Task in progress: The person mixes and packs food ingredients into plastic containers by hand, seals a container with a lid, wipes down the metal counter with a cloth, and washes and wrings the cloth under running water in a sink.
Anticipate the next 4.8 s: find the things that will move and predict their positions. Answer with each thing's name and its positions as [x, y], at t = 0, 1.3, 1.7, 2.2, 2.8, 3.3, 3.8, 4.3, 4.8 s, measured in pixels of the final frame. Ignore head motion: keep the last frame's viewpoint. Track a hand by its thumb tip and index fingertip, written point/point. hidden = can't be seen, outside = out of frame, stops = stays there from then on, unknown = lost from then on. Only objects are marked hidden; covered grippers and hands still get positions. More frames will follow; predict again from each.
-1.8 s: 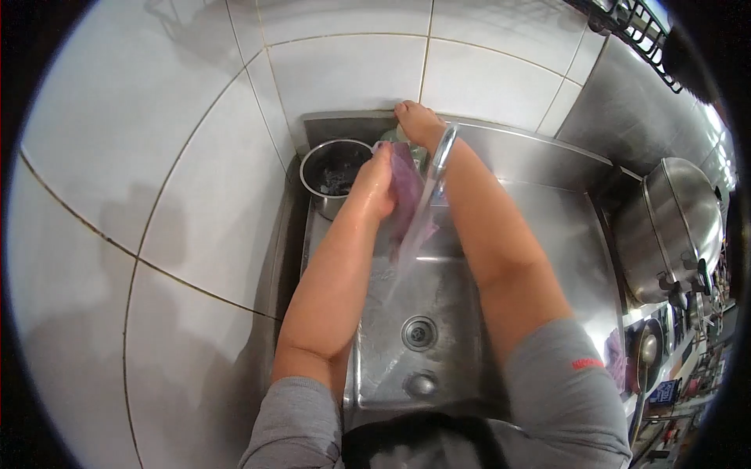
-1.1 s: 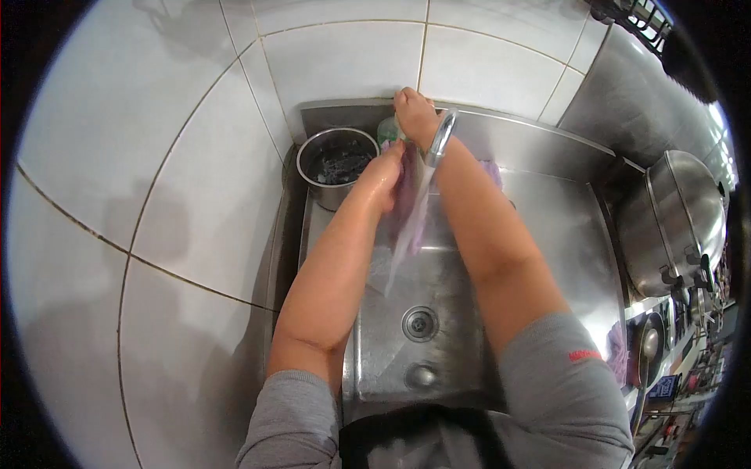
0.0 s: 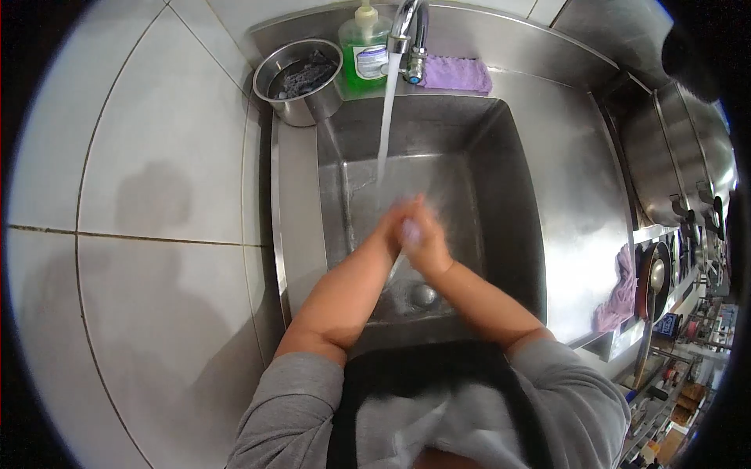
wet purple cloth: [410, 229] [350, 186] [367, 211] [434, 202] [432, 179] [428, 187] [422, 190] [408, 203] [406, 211]
dark scouring pad: [305, 76] [281, 78] [310, 99] [443, 240] [456, 207] [386, 213] [388, 215] [430, 174] [421, 168]
left hand: [416, 186]/[431, 194] [352, 187]/[343, 189] [362, 194]/[358, 194] [432, 169]/[427, 175] [399, 205]/[396, 201] [380, 228]/[374, 229] [382, 236]/[371, 235] [381, 241]/[370, 240] [378, 244]/[367, 246]
right hand: [395, 221]/[400, 215] [303, 69]/[300, 65] [334, 91]/[329, 65] [424, 230]/[431, 218] [459, 210]/[463, 202] [389, 213]/[395, 208] [392, 214]/[394, 206] [430, 175]/[435, 176] [418, 174]/[420, 175]

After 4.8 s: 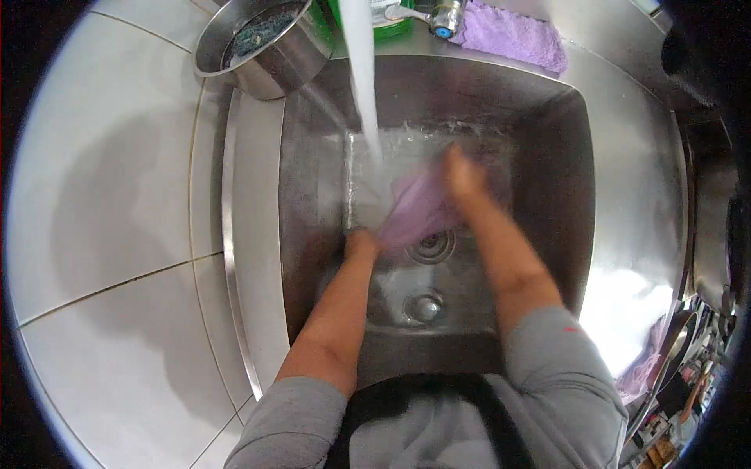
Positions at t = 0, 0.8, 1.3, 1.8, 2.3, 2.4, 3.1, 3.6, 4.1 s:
wet purple cloth: [422, 202] [443, 193] [439, 188] [440, 194] [408, 226] [422, 211] [428, 205] [423, 222] [434, 211]
dark scouring pad: [448, 155] hidden hidden [465, 190] [448, 153] [445, 146] [413, 169] [391, 187] [475, 174]
left hand: [381, 239]/[369, 238] [382, 234]/[370, 238] [382, 231]/[367, 231] [394, 191]/[387, 178] [368, 266]/[360, 265] [369, 264]/[361, 263] [367, 271]/[362, 271] [367, 275]/[363, 272] [409, 187]/[408, 181]
right hand: [443, 162]/[446, 162] [394, 174]/[397, 166] [371, 185]/[381, 185] [472, 189]/[480, 184] [414, 186]/[418, 185] [441, 163]/[442, 162] [383, 226]/[387, 221] [400, 195]/[402, 191] [476, 181]/[485, 174]

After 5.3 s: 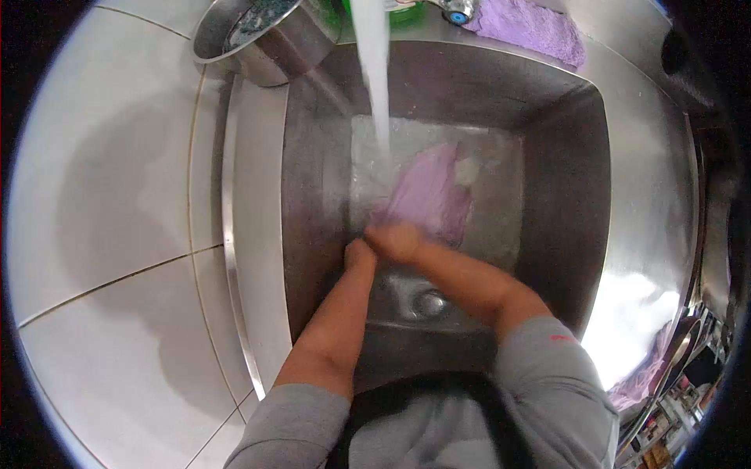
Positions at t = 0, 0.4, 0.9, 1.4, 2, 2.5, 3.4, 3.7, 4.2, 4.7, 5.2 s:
wet purple cloth: [427, 196] [427, 196] [432, 196] [417, 193] [438, 198] [436, 197] [433, 210] [435, 197] [425, 196] [429, 196] [430, 214]
dark scouring pad: hidden hidden [465, 207] hidden hidden hidden [471, 183] [414, 183] [419, 175] [425, 167] [430, 158]
left hand: [379, 243]/[365, 240] [386, 249]/[369, 245] [417, 181]/[402, 163] [385, 224]/[370, 217] [379, 258]/[362, 252] [373, 252]/[362, 250] [400, 194]/[394, 173] [375, 236]/[370, 229] [375, 263]/[369, 260] [379, 262]/[372, 256] [392, 238]/[374, 223]
right hand: [373, 225]/[380, 216] [382, 216]/[391, 211] [454, 202]/[470, 198] [440, 169]/[454, 159] [397, 222]/[399, 214] [376, 239]/[382, 234] [469, 183]/[480, 184] [423, 179]/[429, 176] [396, 203]/[401, 201] [382, 242]/[383, 232] [432, 163]/[437, 144]

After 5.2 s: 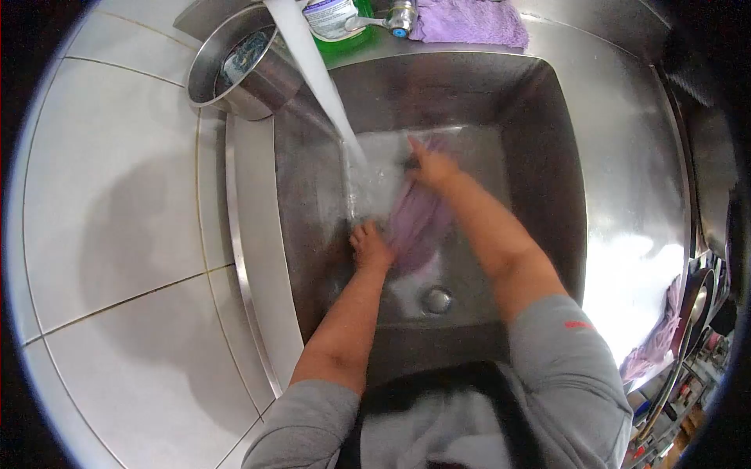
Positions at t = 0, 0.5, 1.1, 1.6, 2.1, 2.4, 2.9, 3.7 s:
wet purple cloth: [420, 215] [417, 172] [425, 184] [428, 203] [414, 210] [422, 215] [416, 213] [427, 206]
dark scouring pad: [412, 163] [474, 106] [469, 125] [467, 136] [429, 146] [389, 180] [390, 156] hidden
left hand: [389, 243]/[371, 231] [357, 170]/[355, 161] [388, 228]/[375, 219] [379, 265]/[371, 260] [383, 271]/[371, 270] [382, 273]/[375, 271] [380, 262]/[373, 264] [388, 272]/[375, 271]
right hand: [414, 167]/[416, 149] [465, 102]/[473, 99] [439, 211]/[454, 202] [456, 144]/[463, 148] [428, 161]/[430, 154] [401, 189]/[399, 178] [398, 157]/[400, 150] [378, 234]/[383, 229]

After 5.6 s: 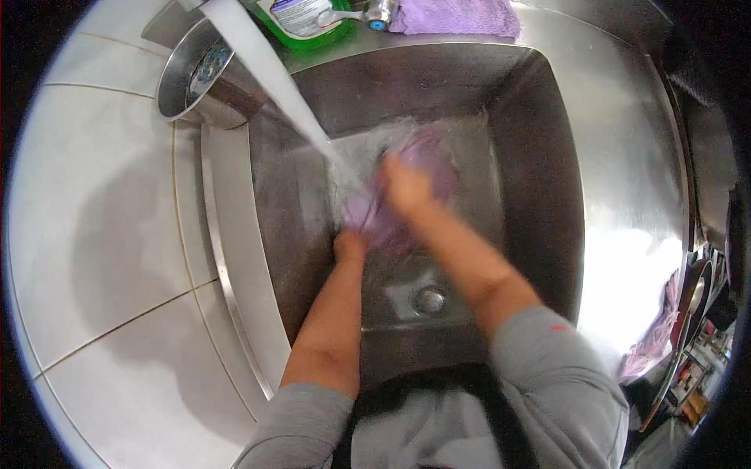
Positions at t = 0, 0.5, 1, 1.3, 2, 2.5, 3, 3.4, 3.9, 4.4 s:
wet purple cloth: [401, 193] [406, 210] [407, 203] [405, 221] [343, 196] [323, 250] [367, 191] [423, 232] [380, 187] [374, 202]
dark scouring pad: [385, 159] [403, 158] [420, 157] [430, 156] [457, 189] stops
left hand: [370, 233]/[358, 232] [370, 267]/[362, 264] [370, 262]/[360, 264] [374, 259]/[360, 257] [311, 177]/[323, 172] [352, 181]/[378, 193] [379, 183]/[406, 191] [419, 195]/[424, 197] [389, 198]/[378, 172] [375, 178]/[348, 161]
right hand: [394, 177]/[395, 175] [383, 213]/[386, 206] [386, 200]/[385, 192] [439, 162]/[438, 153] [349, 185]/[357, 161] [311, 292]/[304, 274] [351, 198]/[373, 190] [431, 172]/[431, 177] [425, 313]/[417, 288] [405, 274]/[401, 248]

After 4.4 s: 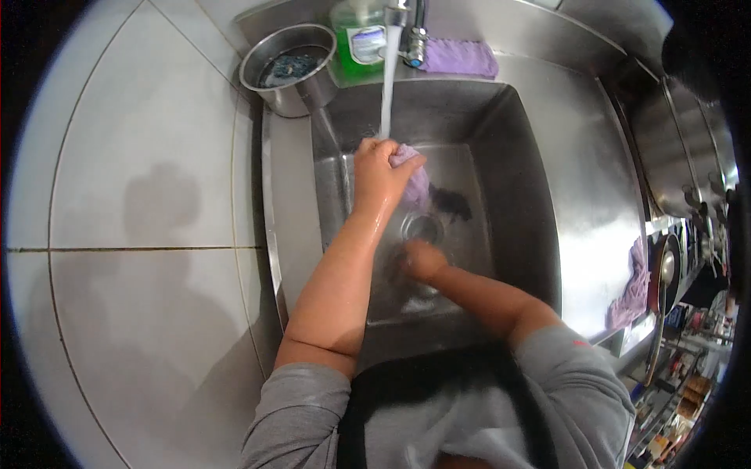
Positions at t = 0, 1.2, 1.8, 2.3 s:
wet purple cloth: [412, 174] [385, 188] [232, 1] hidden
left hand: [414, 156]/[396, 145] [378, 141]/[385, 130] outside [291, 68]/[290, 69]
right hand: [413, 260]/[410, 239] [396, 199]/[389, 179] outside [301, 70]/[304, 68]

